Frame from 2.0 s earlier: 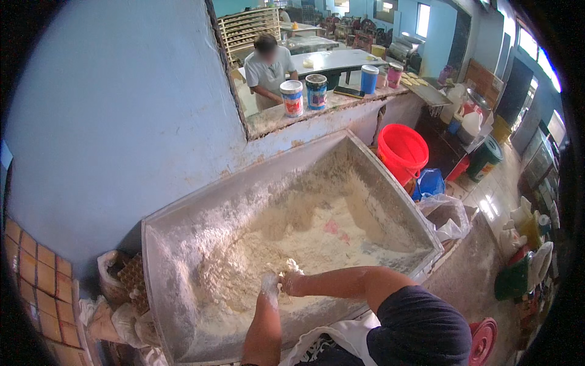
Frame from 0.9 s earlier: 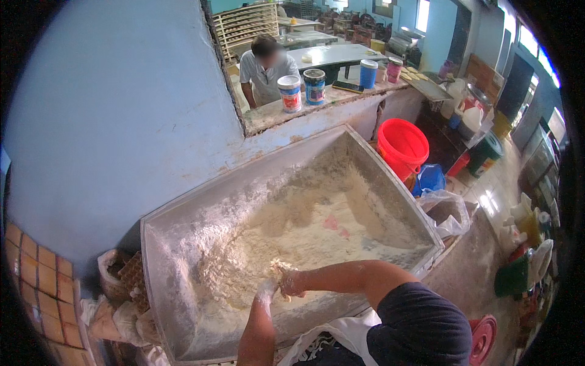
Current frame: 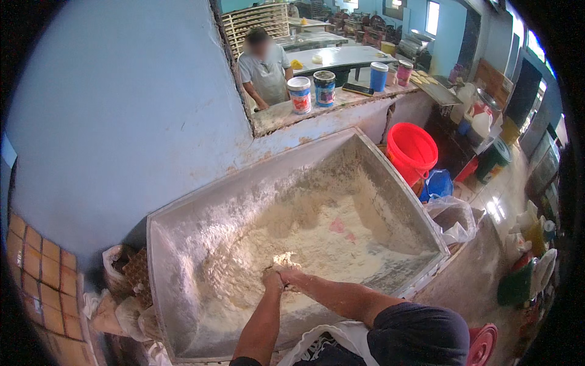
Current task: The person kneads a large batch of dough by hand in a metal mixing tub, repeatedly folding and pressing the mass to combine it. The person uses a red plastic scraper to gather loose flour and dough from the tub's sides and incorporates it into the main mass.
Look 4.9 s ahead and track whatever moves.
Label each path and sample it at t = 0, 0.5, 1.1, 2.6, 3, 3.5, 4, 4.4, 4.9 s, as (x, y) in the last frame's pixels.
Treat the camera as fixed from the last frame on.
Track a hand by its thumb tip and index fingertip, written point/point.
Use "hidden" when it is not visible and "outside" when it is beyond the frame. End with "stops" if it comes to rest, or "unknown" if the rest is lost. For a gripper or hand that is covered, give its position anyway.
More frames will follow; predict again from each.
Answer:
red plastic scraper: (342, 230) (342, 230) (342, 230) (342, 230) (332, 232) (323, 240) (316, 205) (296, 189) (324, 185)
left hand: (281, 278)/(277, 277) (292, 287)/(288, 285) (292, 265)/(284, 255) (292, 296)/(287, 297) (317, 299)/(305, 307) (319, 267)/(317, 270) (320, 302)/(304, 311) stops
right hand: (274, 275)/(275, 270) (281, 270)/(281, 270) (293, 250)/(292, 251) (344, 269)/(345, 262) (338, 244)/(340, 237) (327, 247)/(320, 240) (318, 216)/(314, 211) (310, 206)/(307, 202) (331, 194)/(330, 189)

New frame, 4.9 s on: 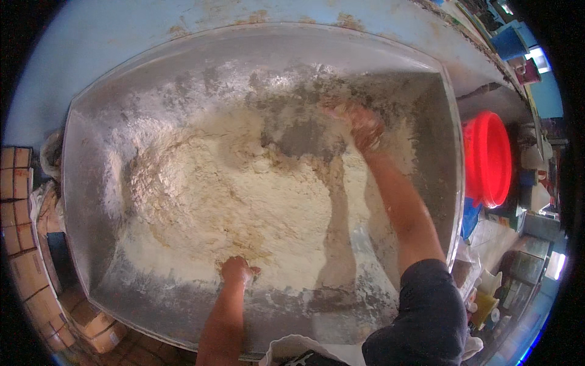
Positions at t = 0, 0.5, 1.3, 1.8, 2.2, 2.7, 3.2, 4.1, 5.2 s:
red plastic scraper: (342, 111) (341, 104) (350, 190) (366, 176) (394, 164) (371, 206) (389, 256) (292, 170) (263, 206)
mass of floury dough: (227, 197) (227, 197) (227, 197) (227, 197) (227, 197) (227, 197) (227, 197) (216, 202) (212, 200)
left hand: (262, 272)/(238, 269) (259, 270)/(236, 264) (259, 271)/(238, 261) (260, 272)/(237, 264) (261, 271)/(239, 261) (261, 270)/(242, 262) (259, 271)/(238, 260) (264, 269)/(248, 258) (209, 261)/(209, 260)
right hand: (345, 126)/(347, 118) (352, 117)/(356, 111) (362, 164)/(366, 158) (376, 177)/(380, 166) (391, 188)/(388, 173) (376, 213)/(381, 201) (397, 252)/(395, 245) (290, 171)/(298, 167) (278, 210)/(285, 203)

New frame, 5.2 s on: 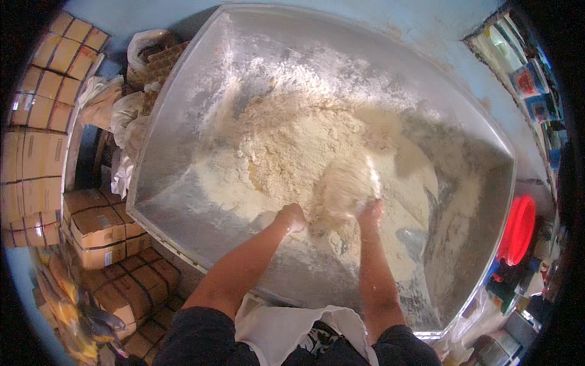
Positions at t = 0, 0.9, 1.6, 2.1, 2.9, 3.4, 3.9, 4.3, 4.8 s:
red plastic scraper: (368, 194) (334, 222) (398, 275) (416, 282) (406, 215) (396, 174) (395, 220) (353, 169) (435, 212)
mass of floury dough: (320, 169) (323, 169) (335, 172) (335, 172) (315, 172) (328, 167) (315, 167) (311, 163) (327, 163)
left hand: (298, 222)/(295, 221) (271, 194)/(267, 194) (302, 249)/(289, 221) (297, 247)/(285, 220) (285, 255)/(277, 228) (302, 252)/(288, 229) (303, 250)/(293, 232) (295, 242)/(292, 234) (296, 252)/(282, 226)
right hand: (369, 203)/(374, 200) (323, 216)/(342, 208) (389, 274)/(406, 271) (405, 274)/(412, 263) (405, 221)/(407, 221) (406, 185)/(398, 174) (395, 212)/(390, 207) (362, 174)/(365, 166) (436, 211)/(435, 216)

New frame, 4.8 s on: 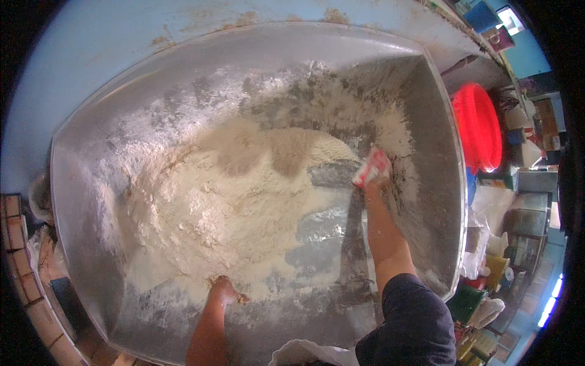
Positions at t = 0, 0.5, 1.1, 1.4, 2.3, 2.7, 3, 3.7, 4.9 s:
red plastic scraper: (372, 167) (224, 165) (288, 212) (341, 194) (281, 179) (268, 183) (322, 171) (329, 40) (328, 36)
mass of floury dough: (224, 201) (214, 207) (215, 210) (215, 209) (203, 225) (195, 223) (195, 223) (195, 223) (229, 216)
left hand: (248, 301)/(224, 284) (232, 300)/(209, 287) (242, 302)/(219, 283) (246, 301)/(221, 281) (244, 288)/(240, 284) (269, 274)/(269, 272) (245, 280)/(243, 277) (258, 283)/(253, 277) (247, 229)/(255, 218)
right hand: (371, 166)/(376, 169) (229, 173)/(227, 156) (332, 204)/(339, 196) (349, 199)/(354, 191) (292, 173)/(282, 166) (274, 198)/(275, 176) (331, 180)/(331, 175) (331, 39)/(335, 43) (288, 225)/(282, 210)

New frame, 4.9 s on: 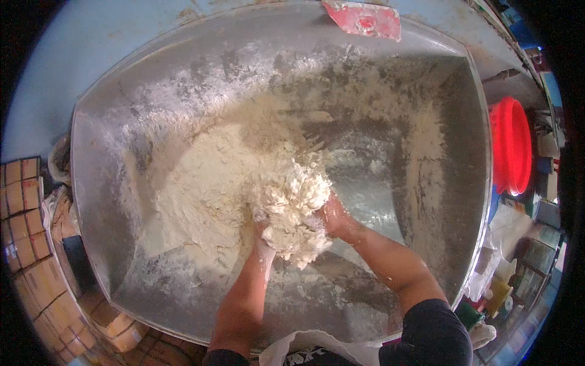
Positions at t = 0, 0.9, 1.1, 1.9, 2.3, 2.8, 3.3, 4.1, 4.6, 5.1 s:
mass of floury dough: (247, 192) (248, 192) (242, 192) (262, 192) (263, 192) (263, 193) (237, 196) (239, 199) (260, 189) (257, 189)
left hand: (263, 207)/(274, 197) (255, 247)/(258, 242) (241, 225)/(253, 215) (286, 225)/(284, 210) (306, 267)/(309, 253) (288, 232)/(292, 227) (269, 233)/(269, 226) (259, 220)/(267, 206) (289, 207)/(293, 199) (259, 227)/(273, 222)
right hand: (306, 210)/(301, 193) (346, 149)/(346, 134) (306, 151)/(309, 135) (327, 217)/(331, 197) (325, 186)/(333, 170) (361, 199)/(359, 197) (310, 189)/(310, 155) (289, 218)/(285, 208) (326, 202)/(324, 198) (318, 129)/(321, 117)

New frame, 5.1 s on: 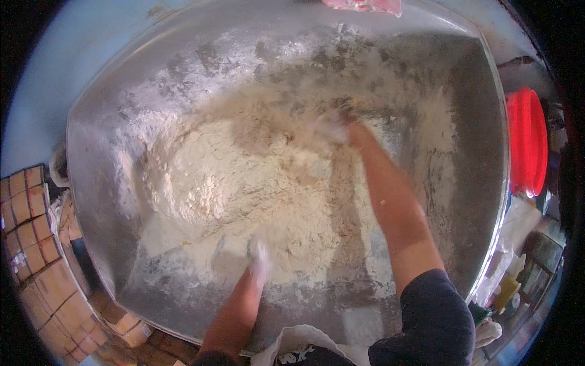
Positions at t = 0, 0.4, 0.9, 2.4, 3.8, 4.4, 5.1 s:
mass of floury dough: (251, 188) (265, 186) (270, 184) (271, 184) (236, 195) (267, 199) (274, 181)
left hand: (257, 226)/(272, 219) (312, 256)/(314, 244) (292, 210)/(299, 200) (247, 219)/(256, 216) (228, 267)/(228, 267) (280, 254)/(284, 244) (286, 157)/(284, 153)
right hand: (318, 119)/(321, 105) (349, 253)/(353, 233) (345, 236)/(349, 209) (380, 208)/(381, 201) (328, 156)/(330, 138) (291, 254)/(284, 228) (343, 156)/(349, 133)

